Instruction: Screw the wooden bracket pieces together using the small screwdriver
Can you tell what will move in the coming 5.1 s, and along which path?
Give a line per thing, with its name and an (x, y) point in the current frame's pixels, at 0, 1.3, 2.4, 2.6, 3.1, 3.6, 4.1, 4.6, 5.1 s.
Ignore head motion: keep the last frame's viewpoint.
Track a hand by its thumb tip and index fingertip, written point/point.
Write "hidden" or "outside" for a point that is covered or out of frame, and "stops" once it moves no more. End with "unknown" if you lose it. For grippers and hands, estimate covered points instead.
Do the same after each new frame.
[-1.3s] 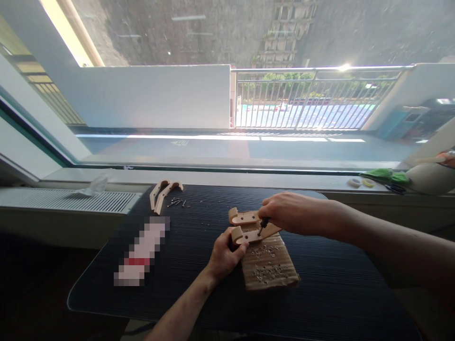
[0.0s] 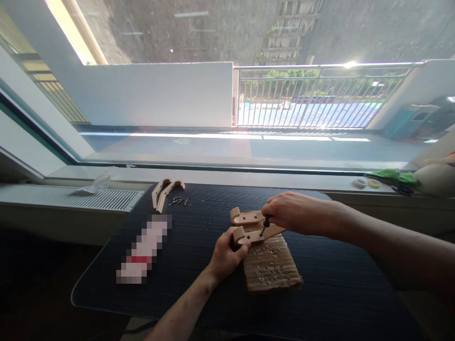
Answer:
small black-handled screwdriver: (266, 224) (268, 223) (266, 227) (266, 225) (268, 223) (266, 222) (289, 214) (284, 222) (285, 223)
wooden bracket assembly: (253, 227) (254, 228) (253, 228) (253, 227) (253, 227) (253, 227) (257, 228) (260, 231) (263, 229)
right hand: (273, 216)/(275, 226) (276, 219)/(272, 221) (275, 221)/(271, 229) (274, 220)/(271, 228) (275, 222)/(268, 219) (272, 219)/(276, 227) (298, 226)/(293, 217) (292, 231)/(288, 221) (295, 235)/(292, 225)

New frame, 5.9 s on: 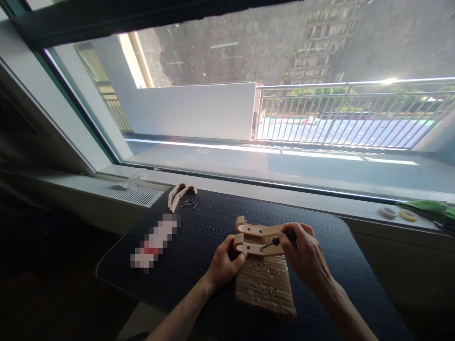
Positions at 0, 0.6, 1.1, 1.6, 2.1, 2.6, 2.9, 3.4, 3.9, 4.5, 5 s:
small black-handled screwdriver: (277, 240) (268, 239) (264, 233) (265, 244) (264, 249) (263, 253) (262, 250) (262, 243) stops
right hand: (283, 234)/(283, 235) (271, 236)/(270, 236) (267, 231)/(267, 235) (269, 241)/(274, 251) unknown

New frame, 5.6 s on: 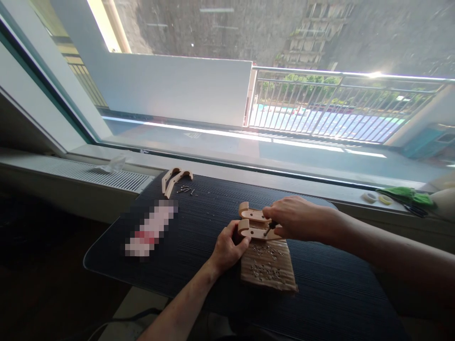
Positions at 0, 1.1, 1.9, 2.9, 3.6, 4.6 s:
right hand: (278, 228)/(273, 225) (279, 222)/(277, 229) stops

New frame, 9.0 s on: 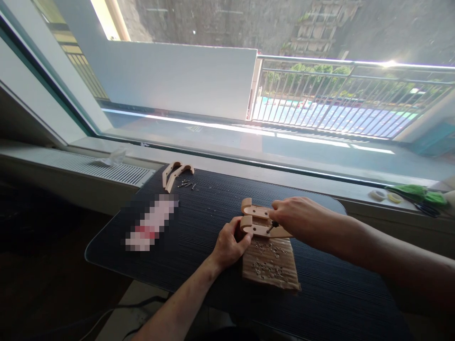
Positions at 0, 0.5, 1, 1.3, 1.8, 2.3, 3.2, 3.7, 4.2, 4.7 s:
right hand: (284, 218)/(277, 225) (283, 217)/(286, 225) (285, 219)/(281, 225) (281, 220)/(284, 229) (284, 220)/(280, 226) (282, 219)/(281, 226) (289, 219)/(291, 228) (284, 223)/(281, 229) (279, 223)/(286, 229) (281, 219)/(280, 228)

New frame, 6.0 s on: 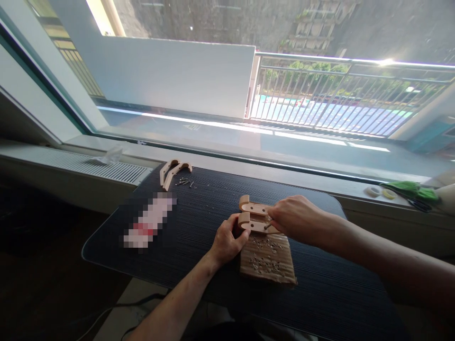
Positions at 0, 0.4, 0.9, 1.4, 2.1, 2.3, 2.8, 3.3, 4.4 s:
right hand: (273, 217)/(278, 224) (282, 217)/(277, 223) (274, 216)/(277, 222) (283, 217)/(278, 223) (274, 214)/(280, 222) (280, 215)/(275, 218) (279, 214)/(278, 221) (280, 217)/(275, 216) (281, 219)/(277, 224)

